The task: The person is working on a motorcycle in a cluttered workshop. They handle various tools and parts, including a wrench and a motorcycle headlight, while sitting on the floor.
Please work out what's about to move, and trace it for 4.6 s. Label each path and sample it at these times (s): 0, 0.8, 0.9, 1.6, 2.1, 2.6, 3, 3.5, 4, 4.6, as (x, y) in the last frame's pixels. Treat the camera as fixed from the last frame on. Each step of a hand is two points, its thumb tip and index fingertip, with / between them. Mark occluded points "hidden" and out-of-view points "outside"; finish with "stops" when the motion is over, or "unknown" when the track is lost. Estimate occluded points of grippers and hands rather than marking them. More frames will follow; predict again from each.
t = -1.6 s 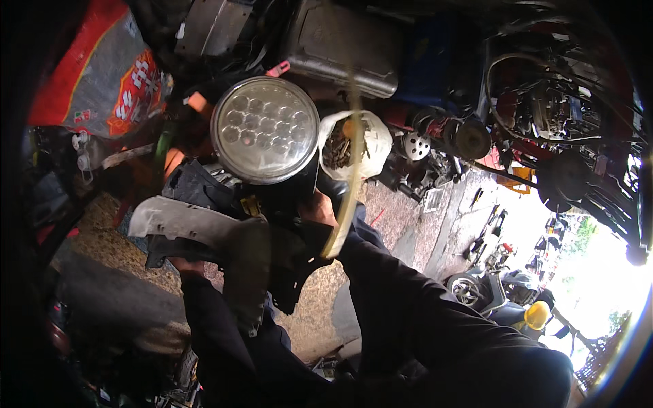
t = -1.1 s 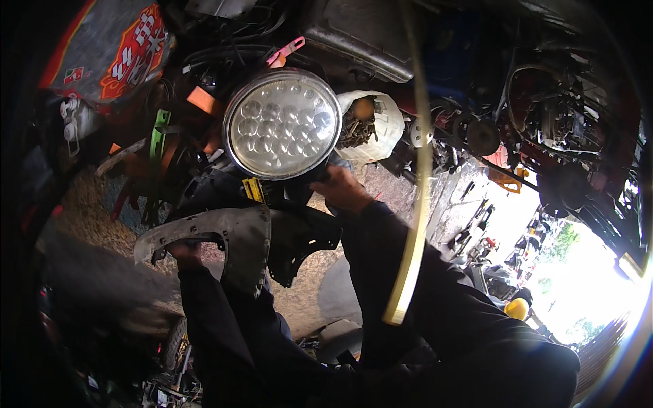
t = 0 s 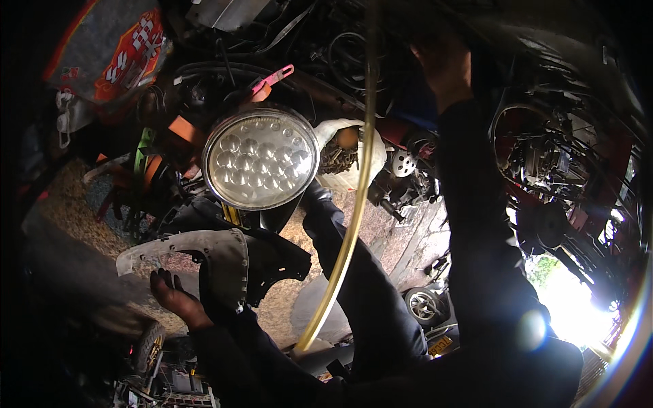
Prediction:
clear yellowish hose: (363, 189) (363, 189) (363, 189) (272, 117) (270, 44) (251, 14) (251, 36) (299, 124) (231, 86) (358, 96)
white bag of bolts: (348, 153) (348, 153) (348, 153) (348, 153) (348, 153) (334, 151) (338, 167) (359, 159) stops
left hand: (154, 279)/(153, 271) (147, 278)/(142, 273) (141, 284)/(136, 270) (287, 222)/(291, 178) (291, 159)/(282, 124) (264, 129)/(252, 91) (266, 138)/(269, 101) (324, 223)/(325, 186) (205, 153)/(215, 119) (351, 155)/(353, 128)
right hand: (446, 30)/(431, 21) (415, 46)/(412, 34) (417, 44)/(415, 33) (425, 40)/(418, 38) (371, 141)/(381, 128) (340, 181)/(339, 179) (351, 199)/(349, 193) (328, 80)/(338, 55) (368, 75)/(373, 65) (416, 50)/(421, 49)

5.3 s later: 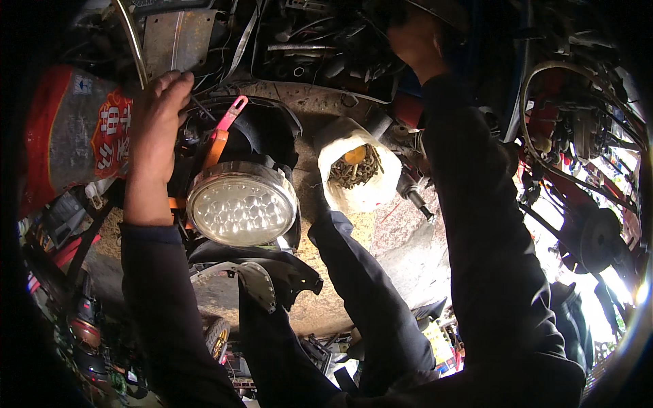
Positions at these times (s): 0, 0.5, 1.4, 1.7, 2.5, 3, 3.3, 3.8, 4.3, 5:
clear yellowish hose: (136, 51) (231, 166) stops
dark plastic toolbox lid: (434, 12) (339, 41) hidden hidden hidden hidden hidden hidden hidden hidden
coiled dark cable: hidden hidden (369, 72) (370, 68) (292, 37) (194, 48) (221, 63) (241, 65) (276, 80) (283, 50)
black slotted plastic part with rods: hidden hidden hidden hidden hidden hidden hidden hidden (295, 26) (273, 49)
left hand: (186, 75)/(185, 72) (254, 54)/(249, 50) outside outside (245, 33)/(260, 32) (158, 26)/(163, 23) (195, 25)/(199, 23) (221, 27)/(217, 30) (283, 37)/(282, 26) (258, 57)/(263, 56)
right hand: (394, 26)/(399, 16) (351, 61)/(354, 49) (320, 128)/(327, 118) (328, 121)/(332, 100) (256, 98)/(263, 62) (359, 66)/(365, 66) (356, 67)/(361, 70) (362, 60)/(361, 68) (304, 56)/(323, 56) (238, 153)/(232, 112)

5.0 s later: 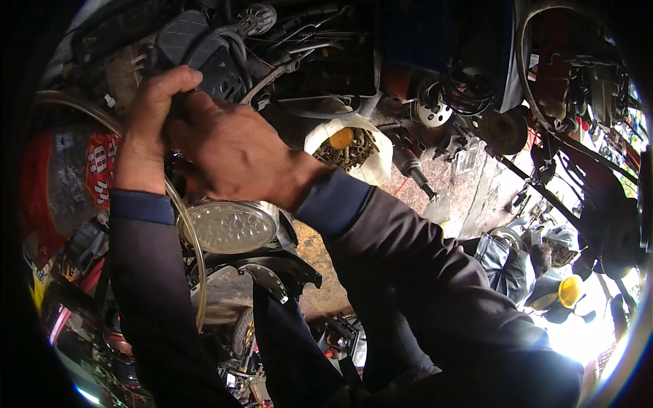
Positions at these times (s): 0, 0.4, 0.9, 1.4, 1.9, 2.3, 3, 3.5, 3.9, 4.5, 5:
coiled dark cable: (219, 56) (195, 73) (188, 71) (185, 75) (187, 77) (187, 82) hidden hidden (300, 167) (310, 149) (325, 146)
black slotted plastic part with rods: (204, 61) (187, 92) (181, 92) (179, 98) (185, 97) (182, 103) (323, 155) (306, 195) (299, 184) (311, 184) (316, 176)
black hose with metal fitting: hidden (311, 99) (276, 98) (291, 124) (290, 144) (361, 19) (380, 132) hidden hidden hidden hidden
left hand: (192, 74)/(202, 69) (159, 82)/(170, 75) (142, 87)/(154, 72) (139, 95)/(151, 78) (144, 91)/(154, 74) (137, 97)/(146, 83) (356, 201)/(340, 177) (362, 207)/(319, 177) (335, 200)/(299, 183) (340, 204)/(310, 181) (339, 194)/(331, 183)
right hand: (195, 175)/(179, 139) (331, 44)/(336, 35) (300, 111)/(294, 97) (311, 132)/(299, 109) (307, 144)/(300, 127) (349, 50)/(351, 36) (356, 170)/(360, 157) (335, 238)/(324, 196) (321, 145)/(307, 123) (292, 72)/(267, 40) (292, 36)/(286, 9)

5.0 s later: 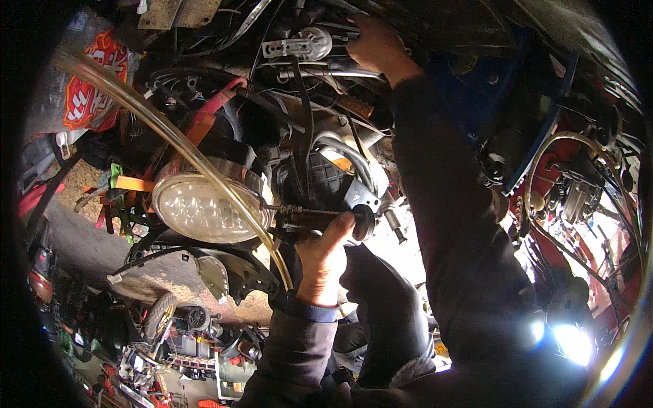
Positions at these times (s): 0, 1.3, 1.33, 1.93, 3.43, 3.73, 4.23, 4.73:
coiled dark cable: (345, 166) (342, 164) (342, 165) (334, 161) stops
orange terminal block: (355, 106) hidden hidden hidden hidden (361, 71) (402, 42) (398, 71)
left hand: (344, 216)/(335, 202) (336, 206)/(316, 177) (336, 205)/(317, 177) (331, 210)/(320, 196) (326, 206)/(320, 187) (326, 207)/(319, 184) (313, 201)/(312, 177) (316, 201)/(315, 171)
right hand: (343, 46)/(351, 19) (349, 116)/(349, 89) (348, 117)/(349, 89) (397, 25)/(403, 3) (342, 101)/(349, 93) (361, 67)/(376, 64) (403, 49)/(414, 49) (397, 77)/(406, 73)

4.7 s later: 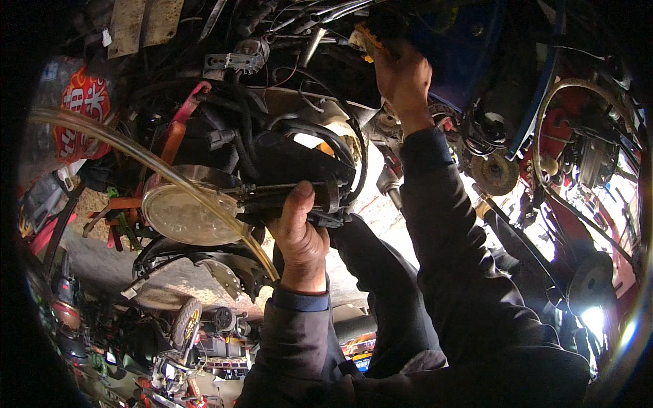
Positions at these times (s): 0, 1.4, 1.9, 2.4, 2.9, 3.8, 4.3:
orange terminal block: (372, 41) (278, 19) stops
left hand: (298, 191)/(296, 160) (290, 195)/(291, 174) (294, 191)/(293, 164) (296, 193)/(299, 166) (295, 189)/(306, 163) (297, 189)/(297, 163) (298, 190)/(301, 163)
right hand: (373, 47)/(384, 42) (330, 57)/(340, 43) (330, 83)/(333, 80) (319, 77)/(336, 62) (321, 91)/(326, 76) (342, 63)/(341, 50) (359, 51)/(366, 35)

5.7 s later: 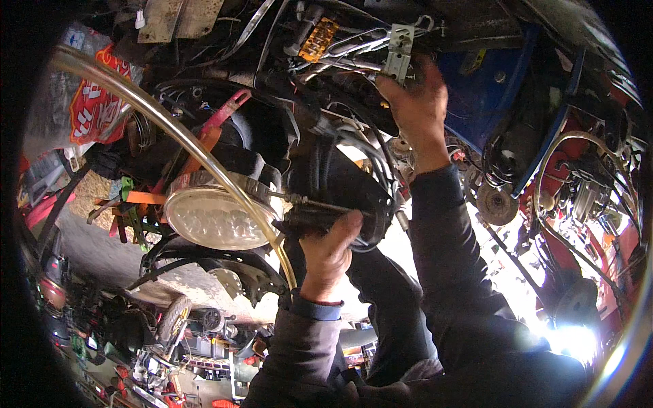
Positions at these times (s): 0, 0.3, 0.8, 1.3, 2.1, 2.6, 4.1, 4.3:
coiled dark cable: (362, 158) (404, 179) (378, 220) (374, 235) (349, 169) (351, 165) stops
black slotted plastic part with rods: (337, 194) (364, 211) (341, 204) (335, 181) (323, 193) (316, 190) (327, 183) (326, 183)
silver finned part with bracket: (398, 56) (390, 34) (581, 225) outside (199, 31) stops
left hand: (357, 220)/(344, 181) (384, 252)/(372, 203) (369, 220)/(368, 199) (346, 216)/(353, 197) (324, 214)/(323, 185) (321, 213)/(322, 184) (332, 209)/(334, 187) (344, 211)/(338, 190)
right hand: (375, 79)/(398, 57) (426, 40)/outside unknown

